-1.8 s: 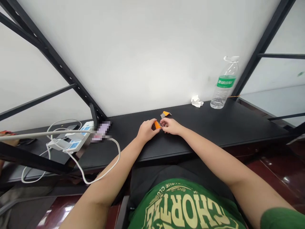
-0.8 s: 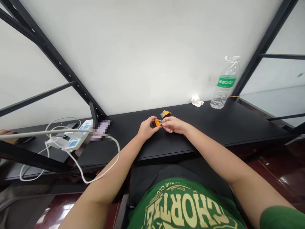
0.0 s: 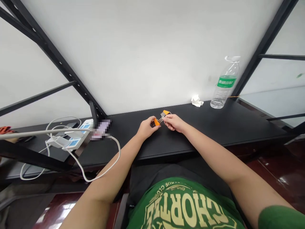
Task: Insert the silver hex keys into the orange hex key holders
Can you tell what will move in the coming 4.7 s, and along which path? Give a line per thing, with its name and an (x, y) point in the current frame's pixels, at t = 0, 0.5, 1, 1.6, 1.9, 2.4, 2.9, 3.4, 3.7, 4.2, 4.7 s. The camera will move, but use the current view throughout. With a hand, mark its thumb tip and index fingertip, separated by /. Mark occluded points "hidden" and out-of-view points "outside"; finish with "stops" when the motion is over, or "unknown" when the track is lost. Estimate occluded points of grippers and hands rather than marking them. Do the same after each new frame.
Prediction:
bunch of silver hex keys: (161, 120) (168, 122) (169, 123) (167, 126) (167, 126) (167, 126) (167, 126) (167, 126) (167, 126) (167, 126) hidden
bunch of silver hex keys: hidden hidden hidden hidden hidden (163, 117) (169, 120) (169, 122) (169, 122) (169, 122) hidden
left hand: (160, 126)/(157, 120) (157, 126)/(153, 120) (157, 127)/(154, 121) (161, 128)/(160, 120) (163, 129)/(163, 122) (158, 125)/(157, 118) (156, 125)/(153, 118) stops
right hand: (161, 118)/(166, 123) (170, 118)/(174, 122) (173, 119)/(175, 119) (163, 122)/(162, 122) (160, 124)/(164, 126) (165, 114)/(168, 119) (171, 117)/(172, 120) (175, 116)/(175, 118) (175, 119)/(173, 121) (176, 119)/(173, 120) (173, 124)/(171, 122)

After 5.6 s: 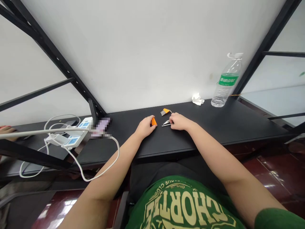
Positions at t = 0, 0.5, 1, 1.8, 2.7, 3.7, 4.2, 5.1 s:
silver hex key: (166, 125) (165, 125) (162, 121) (160, 122) (157, 124) hidden hidden hidden
silver hex key: hidden hidden hidden hidden (167, 126) (162, 125) (160, 123) (159, 123)
right hand: (173, 126)/(172, 125) (171, 124)/(169, 124) (167, 120)/(166, 122) (159, 123)/(163, 123) (172, 125)/(172, 125) (161, 123)/(161, 124) (161, 122)/(163, 124) (169, 121)/(168, 122)

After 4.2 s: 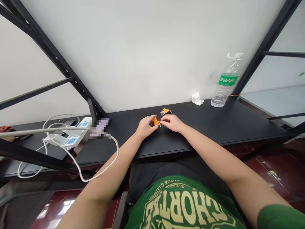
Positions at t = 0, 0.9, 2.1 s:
right hand: (161, 122)/(163, 124) (169, 121)/(168, 122) (165, 120)/(164, 123)

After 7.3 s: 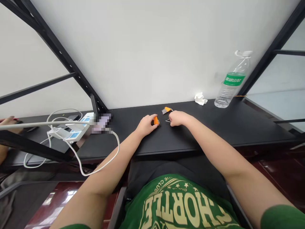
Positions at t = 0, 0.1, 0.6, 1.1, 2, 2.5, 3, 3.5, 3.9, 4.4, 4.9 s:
silver hex key: (168, 121) (162, 118) (160, 118) (159, 119) hidden hidden hidden hidden hidden hidden hidden
silver hex key: hidden hidden hidden hidden (170, 119) (162, 118) (161, 119) (160, 119) hidden hidden hidden
left hand: (157, 124)/(157, 115) (157, 124)/(156, 115) (157, 124)/(156, 116) (157, 124)/(157, 117) (159, 125)/(157, 117) (159, 125)/(159, 116) (159, 125)/(159, 117) (159, 126)/(160, 119) (161, 126)/(161, 121) (161, 125)/(160, 117) (163, 125)/(161, 117)
right hand: (173, 125)/(172, 124) (169, 123)/(168, 122) (163, 118)/(162, 121) (164, 118)/(162, 121) (173, 121)/(173, 122) (166, 120)/(165, 121) (165, 119)/(163, 122) (165, 119)/(163, 121) (163, 121)/(160, 122) (160, 119)/(162, 123) (160, 119)/(165, 121)

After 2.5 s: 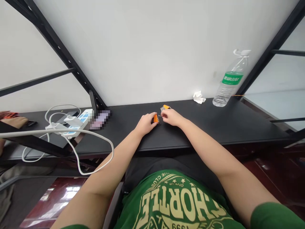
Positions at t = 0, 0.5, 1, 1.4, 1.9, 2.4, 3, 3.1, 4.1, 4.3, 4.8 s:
silver hex key: hidden hidden hidden hidden hidden hidden (169, 115) (169, 115) (164, 119) (161, 115) (159, 116)
right hand: (164, 118)/(163, 119) (163, 116)/(161, 119) (163, 116)/(161, 119) (160, 118)/(158, 119) (157, 116)/(160, 120) (157, 116)/(163, 118) (171, 113)/(172, 114) (172, 114)/(172, 114) (169, 124)/(169, 123) (166, 119)/(164, 119) (165, 117)/(159, 117)

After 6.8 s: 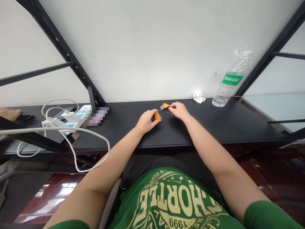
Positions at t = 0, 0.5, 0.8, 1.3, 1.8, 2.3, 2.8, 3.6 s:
silver hex key: (170, 114) (165, 114) (160, 114) (160, 114) (159, 113) (159, 114) hidden hidden
right hand: (167, 109)/(169, 111) (168, 119)/(168, 118) (166, 116)/(164, 117) (165, 114)/(163, 116) (164, 113)/(162, 117) (163, 113)/(160, 118) (159, 113)/(161, 114) (156, 119)/(159, 118)

